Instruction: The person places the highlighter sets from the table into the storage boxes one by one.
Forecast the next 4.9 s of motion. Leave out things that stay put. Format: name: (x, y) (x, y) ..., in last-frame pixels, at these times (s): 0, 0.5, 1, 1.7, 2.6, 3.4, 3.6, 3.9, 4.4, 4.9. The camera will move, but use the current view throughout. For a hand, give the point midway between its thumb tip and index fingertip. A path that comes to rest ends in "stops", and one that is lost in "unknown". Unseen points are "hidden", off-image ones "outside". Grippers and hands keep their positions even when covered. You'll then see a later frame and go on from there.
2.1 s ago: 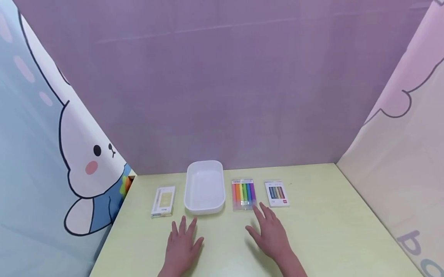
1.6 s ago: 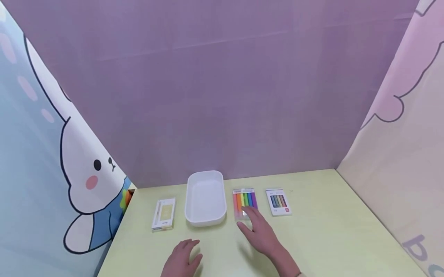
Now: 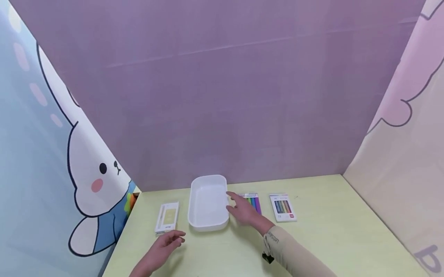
white box with yellow window: (167, 218) (167, 218) (167, 218) (167, 218) (167, 218) (167, 218) (167, 218) (167, 218) (167, 212) (172, 202)
left hand: (182, 236) (172, 240) (174, 241) (179, 241) (172, 216) (171, 210) (170, 211) (168, 216) (165, 220) (170, 205)

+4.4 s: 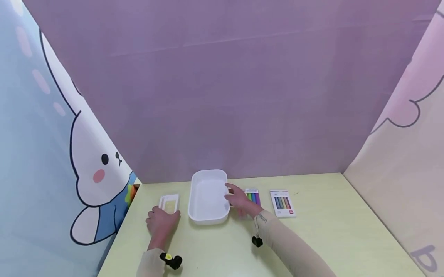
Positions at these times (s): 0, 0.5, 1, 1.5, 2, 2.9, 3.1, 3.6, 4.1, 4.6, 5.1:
white box with yellow window: (169, 206) (174, 196) (187, 187) (201, 185) (205, 184) (214, 200) stops
left hand: (165, 213) (171, 199) (183, 190) (198, 187) (203, 187) (204, 192) (203, 193) (197, 188) (191, 192) stops

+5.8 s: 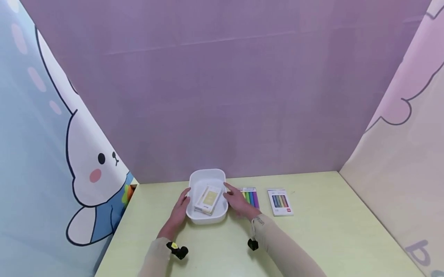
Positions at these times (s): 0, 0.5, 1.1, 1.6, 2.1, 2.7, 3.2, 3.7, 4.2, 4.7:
clear pack of rainbow highlighters: (250, 199) (250, 199) (250, 199) (250, 199) (250, 199) (250, 199) (246, 199) (248, 198) (250, 196) (251, 188)
right hand: (223, 188) (223, 187) (228, 192) (231, 196) (242, 198) (239, 200) (244, 200) (244, 200) (246, 197) (247, 190)

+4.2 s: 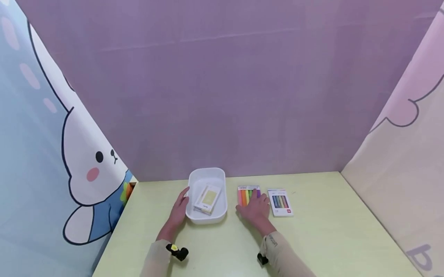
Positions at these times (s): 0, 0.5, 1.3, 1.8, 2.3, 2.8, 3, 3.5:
clear pack of rainbow highlighters: (248, 199) (249, 190) (234, 176) (223, 172) (214, 172) (206, 175) (204, 176) (202, 192)
right hand: (246, 198) (246, 190) (230, 177) (220, 175) (210, 174) (203, 177) (201, 178) (203, 180)

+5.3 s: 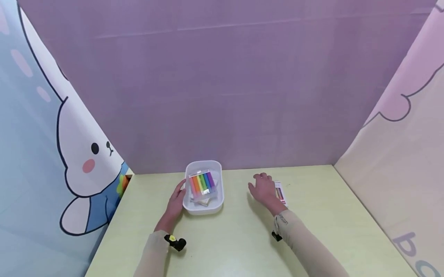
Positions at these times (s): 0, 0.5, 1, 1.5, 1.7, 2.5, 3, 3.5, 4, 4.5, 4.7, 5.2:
white box of muted-color highlighters: (280, 193) (280, 193) (280, 193) (274, 193) (274, 192) (272, 191) (265, 185) (249, 177) (229, 171) (218, 170) (213, 168) (200, 169)
right hand: (251, 180) (261, 182) (270, 186) (274, 189) (273, 190) (271, 190) (264, 184) (246, 177) (227, 171) (214, 169) (210, 168) (198, 170)

